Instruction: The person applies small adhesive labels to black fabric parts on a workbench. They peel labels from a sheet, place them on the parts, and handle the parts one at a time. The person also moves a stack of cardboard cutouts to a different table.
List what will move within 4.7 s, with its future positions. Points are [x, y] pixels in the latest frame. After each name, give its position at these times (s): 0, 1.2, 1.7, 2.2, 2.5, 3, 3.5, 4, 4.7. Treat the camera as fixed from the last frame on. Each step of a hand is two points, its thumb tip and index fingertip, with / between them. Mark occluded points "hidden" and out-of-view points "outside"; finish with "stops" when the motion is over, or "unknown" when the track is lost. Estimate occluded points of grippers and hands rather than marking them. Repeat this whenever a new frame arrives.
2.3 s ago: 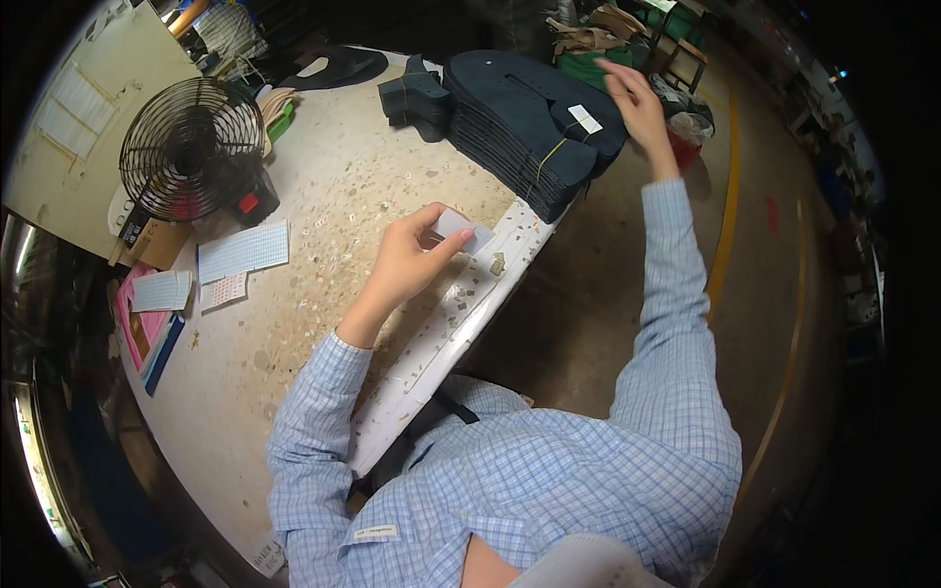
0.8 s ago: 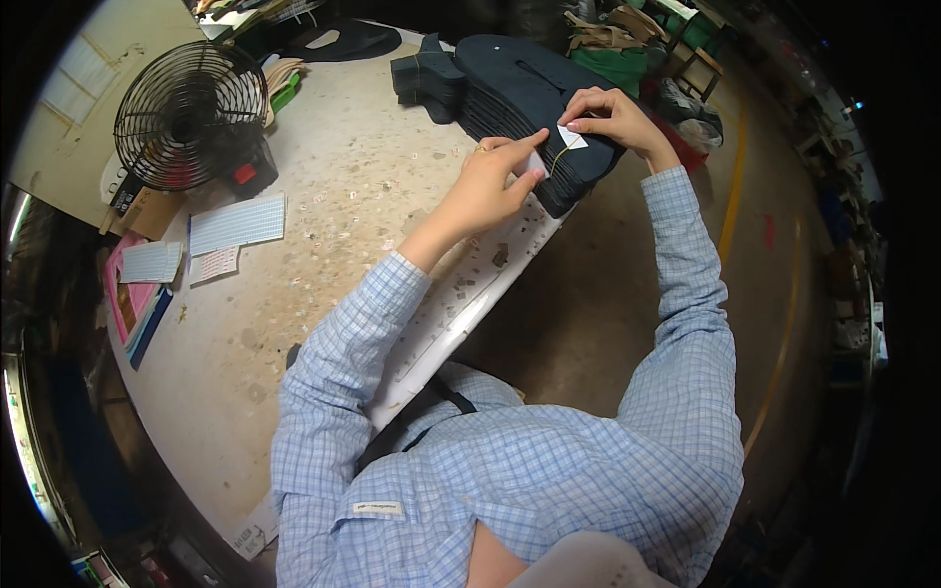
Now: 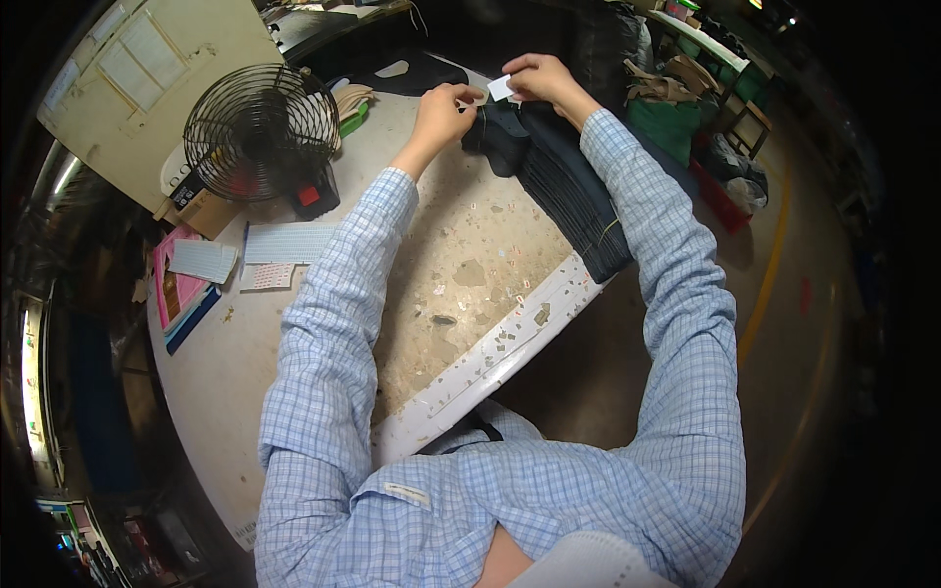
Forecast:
long blue label sheet: [290, 243] [290, 243] [290, 243] [290, 243] [290, 243] [290, 243] [287, 246] [194, 254] [131, 517]
second blue label sheet: [203, 260] [203, 260] [203, 260] [203, 260] [203, 260] [203, 260] [203, 260] [180, 261] hidden
white paper tag: [500, 88] [493, 108] [485, 107] [484, 107] [484, 107] [484, 107] [484, 107] [484, 107] hidden
left hand: [485, 103]/[476, 95] [480, 101]/[472, 112] [480, 101]/[469, 109] [462, 95]/[454, 105] [461, 125]/[454, 119] [302, 337]/[315, 333] [289, 434]/[298, 427] [244, 513]/[234, 510] [289, 586]/[285, 575]
right hand: [508, 82]/[504, 73] [510, 104]/[507, 101] [498, 110]/[499, 111] [497, 135]/[510, 120] [474, 157]/[478, 135] [306, 192]/[305, 154] [333, 215]/[353, 198] [229, 233]/[243, 209] [155, 485]/[148, 474]

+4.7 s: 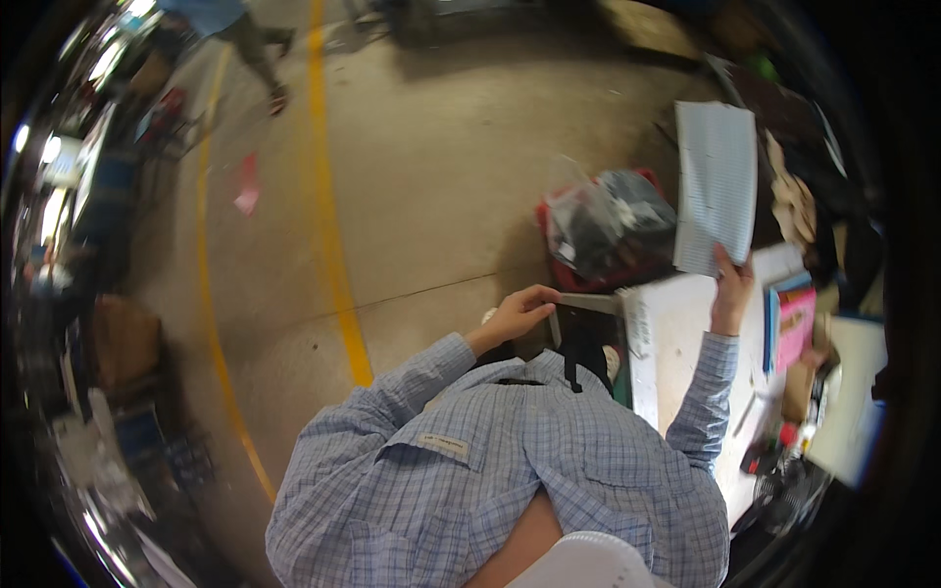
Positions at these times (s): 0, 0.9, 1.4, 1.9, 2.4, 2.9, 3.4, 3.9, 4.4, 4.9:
long blue label sheet: [716, 187] [255, 140] [183, 136] [172, 88] [159, 83] [149, 74] [134, 82] [111, 111] [94, 142] [90, 145]
second blue label sheet: hidden [256, 123] [183, 133] [171, 87] [158, 84] [148, 75] [143, 71] [117, 104] [103, 126] [91, 148]
left hand: [552, 309]/[559, 300] [271, 141]/[276, 144] [197, 140]/[200, 146] [181, 91]/[184, 94] [167, 88]/[170, 91] [155, 79]/[157, 82] [141, 88]/[142, 90] [118, 118]/[118, 118] [100, 151]/[101, 152] [105, 142]/[105, 145]
right hand: [720, 250]/[727, 237] [301, 116]/[300, 119] [358, 76]/[365, 78] [309, 81]/[316, 85] [233, 59]/[236, 61] [236, 55]/[241, 56] [192, 59]/[195, 60] [150, 85]/[149, 87] [112, 115]/[109, 117] [108, 115]/[107, 117]

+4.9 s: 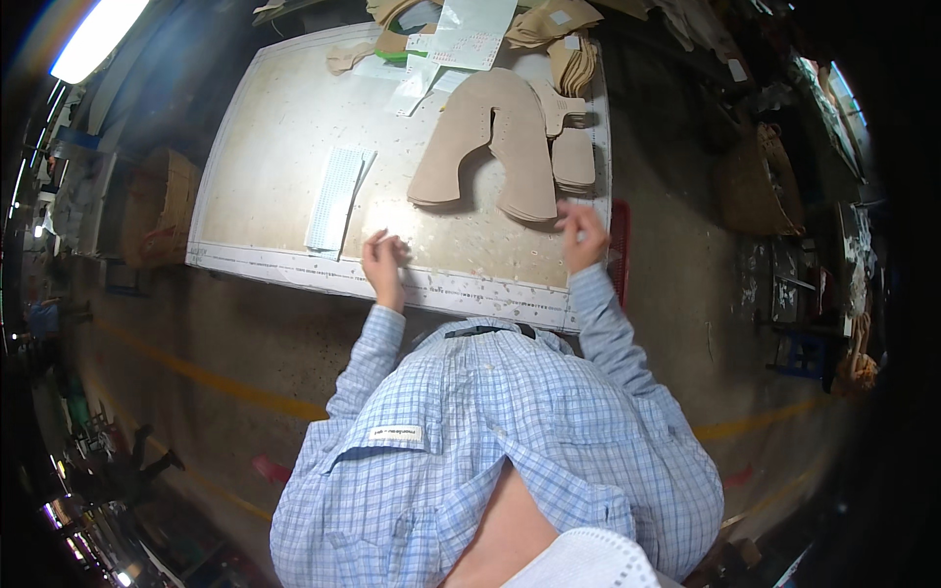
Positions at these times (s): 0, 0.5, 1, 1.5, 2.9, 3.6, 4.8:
long blue label sheet: [334, 200] [334, 200] [334, 200] [334, 200] [334, 200] [403, 219] [385, 271]
stack of small tan cutouts: [573, 159] [576, 169] [577, 231] [432, 248] [422, 227] stops
left hand: [387, 240]/[386, 230] [436, 268]/[440, 262] [464, 268]/[469, 245] [444, 270]/[416, 232] [321, 234]/[314, 233] [294, 267]/[336, 224] [421, 259]/[421, 250]
right hand: [568, 217]/[561, 208] [573, 129]/[581, 141] [580, 206]/[579, 198] [473, 225]/[463, 207] [488, 230]/[482, 214] [443, 227]/[441, 202] [462, 241]/[462, 233]

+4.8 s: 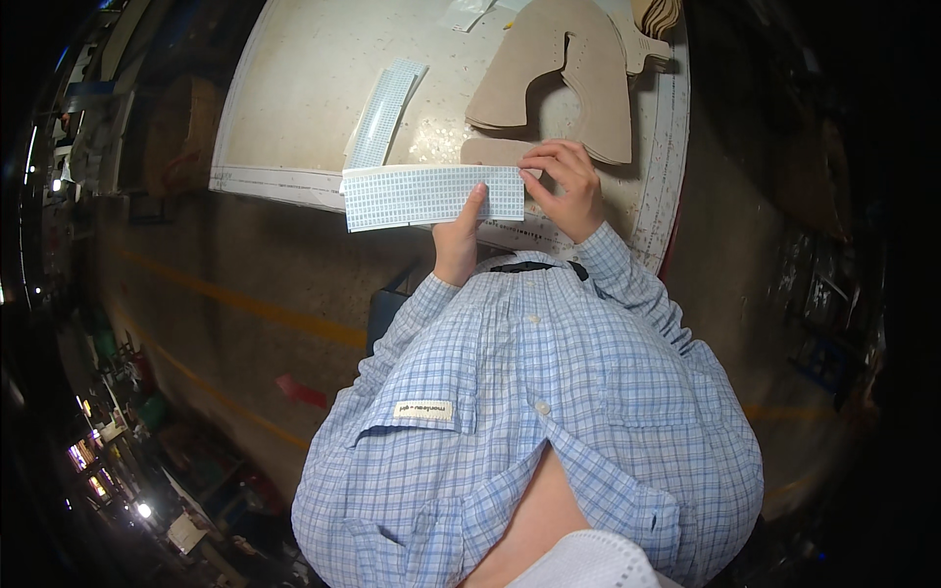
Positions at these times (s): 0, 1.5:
right hand: [527, 174]/[528, 164] [513, 178]/[508, 129]

